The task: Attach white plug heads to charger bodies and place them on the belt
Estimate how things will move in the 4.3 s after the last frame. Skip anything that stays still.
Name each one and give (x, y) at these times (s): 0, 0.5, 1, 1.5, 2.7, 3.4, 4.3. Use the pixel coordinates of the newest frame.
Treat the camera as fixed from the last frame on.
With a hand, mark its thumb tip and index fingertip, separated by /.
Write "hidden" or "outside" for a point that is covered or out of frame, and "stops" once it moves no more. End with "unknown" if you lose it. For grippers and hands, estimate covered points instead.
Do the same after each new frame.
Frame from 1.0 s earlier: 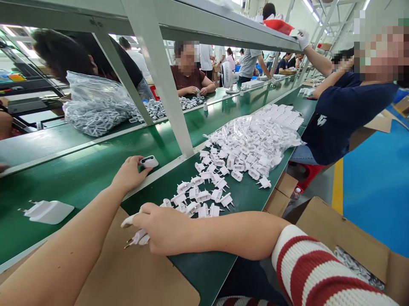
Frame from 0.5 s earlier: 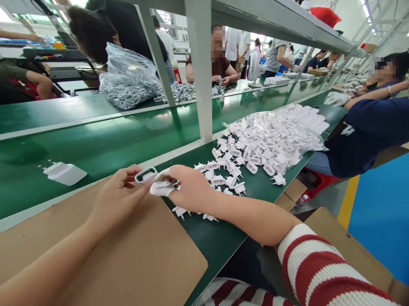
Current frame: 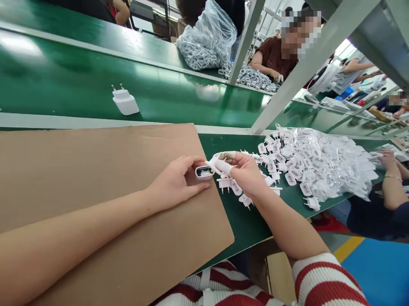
white charger body: (204, 173) (195, 171) (192, 174) (193, 172) (187, 177) (151, 99) hidden
white two-pin plug head: (215, 164) (191, 158) (198, 173) (181, 169) (188, 177) (159, 99) (139, 87)
left hand: (211, 181)/(207, 167) (210, 179)/(206, 174) (212, 192)/(205, 168) (210, 180)/(211, 176) (210, 179)/(203, 180) (165, 112)/(162, 108) (222, 180)/(223, 159)
right hand: (212, 168)/(215, 158) (218, 164)/(220, 149) (211, 175)/(213, 165) (214, 168)/(204, 161) (216, 171)/(203, 170) (224, 164)/(226, 150) (228, 162)/(223, 155)

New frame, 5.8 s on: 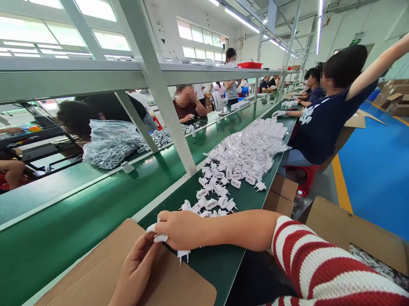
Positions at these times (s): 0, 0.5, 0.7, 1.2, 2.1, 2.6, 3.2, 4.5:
white two-pin plug head: (154, 231) (159, 230) (160, 224) (155, 232) (157, 234) (156, 235) (153, 231) (150, 241)
left hand: (158, 239)/(161, 234) (150, 238)/(152, 237) (145, 242)/(153, 235) (139, 245)/(146, 239) (155, 242)/(157, 238) (146, 247)/(145, 246) (145, 248)/(139, 242) (153, 251)/(155, 242)
right hand: (164, 238)/(158, 236) (159, 240)/(152, 227) (155, 237)/(152, 224) (150, 243)/(149, 225) (149, 250)/(142, 229) (157, 242)/(150, 237) (146, 242)/(149, 232) (144, 244)/(147, 231)

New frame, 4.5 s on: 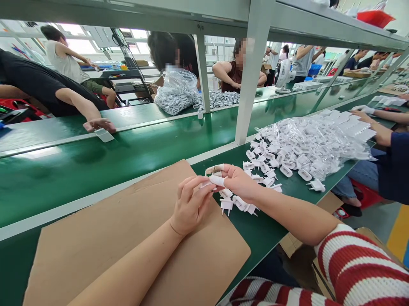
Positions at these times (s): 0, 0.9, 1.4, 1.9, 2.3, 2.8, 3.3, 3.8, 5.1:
left hand: (208, 192)/(215, 186) (210, 190)/(208, 175) (212, 191)/(207, 174) (213, 191)/(207, 180) (212, 190)/(204, 184) (210, 188)/(213, 175) (211, 188)/(208, 182) stops
right hand: (207, 183)/(206, 174) (212, 186)/(205, 174) (216, 186)/(207, 178) (218, 185)/(208, 172) (213, 188)/(207, 181) (215, 180)/(217, 169) (285, 159)/(290, 152) (279, 151)/(284, 145) unknown

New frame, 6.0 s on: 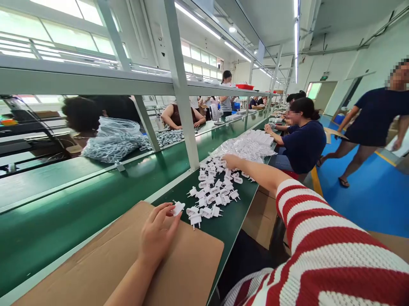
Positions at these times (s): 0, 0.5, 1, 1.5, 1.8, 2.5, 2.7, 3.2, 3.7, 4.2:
white two-pin plug head: (178, 207) (179, 209) (176, 208) (177, 206) (174, 205) (174, 205) (176, 205) (182, 210) (183, 210) (166, 206)
handful of white plug heads: (224, 162) (214, 166) (186, 187) (193, 193) (197, 188) (192, 189) (193, 189) (194, 201) (195, 201) (204, 184)
left hand: (179, 212)/(176, 209) (179, 213)/(177, 209) (176, 213)/(173, 207) (179, 211)/(175, 200) (177, 210)/(173, 200) (178, 210)/(173, 200) (178, 211)/(175, 200) (188, 213)/(186, 203) (185, 214)/(184, 201) (172, 209)/(170, 201)
right hand: (222, 166)/(222, 161) (213, 170)/(214, 167) (181, 196)/(179, 187) (192, 200)/(186, 190) (195, 199)/(186, 183) (189, 193)/(182, 187) (189, 200)/(184, 180) (192, 207)/(180, 193) (191, 210)/(184, 189) (202, 182)/(188, 178)

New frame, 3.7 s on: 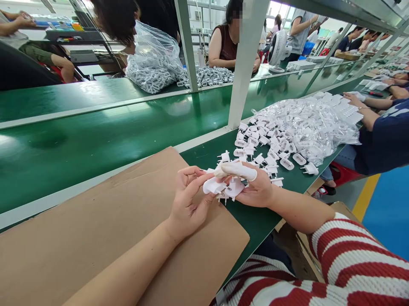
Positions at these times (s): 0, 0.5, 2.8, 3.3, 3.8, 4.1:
white two-pin plug head: (212, 185) (192, 171) hidden hidden hidden (211, 178)
handful of white plug heads: (233, 186) (252, 165) hidden hidden (224, 188) (226, 180)
left hand: (212, 189)/(216, 175) (199, 176)/(198, 166) (220, 184)/(223, 168) unknown
right hand: (222, 190)/(223, 167) (251, 161)/(230, 146) unknown

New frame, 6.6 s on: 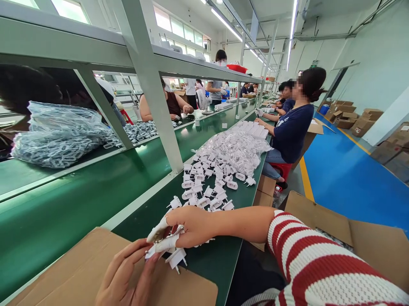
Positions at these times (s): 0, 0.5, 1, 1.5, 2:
left hand: (153, 259)/(153, 249) (150, 256)/(151, 253) (145, 255)/(154, 251) (151, 257)/(150, 250) (150, 257)/(148, 253)
right hand: (164, 249)/(167, 242) (172, 248)/(162, 245) (173, 244)/(166, 244) (169, 244)/(164, 241) (167, 249)/(167, 241)

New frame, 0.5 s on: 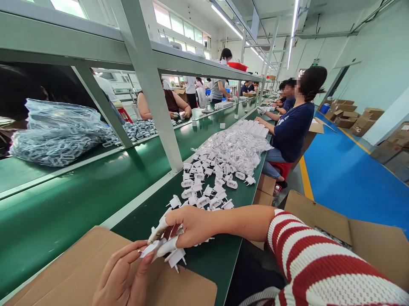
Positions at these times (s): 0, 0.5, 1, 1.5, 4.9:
handful of white plug heads: (170, 236) (170, 235) (171, 233) (172, 233) (180, 242)
left hand: (149, 255)/(151, 252) (144, 254)/(153, 250) (150, 256)/(149, 249) (149, 256)/(147, 252) outside
right hand: (171, 247)/(162, 243) (172, 243)/(165, 243) (168, 243)/(164, 240) (166, 248)/(167, 240) (170, 247)/(165, 251)

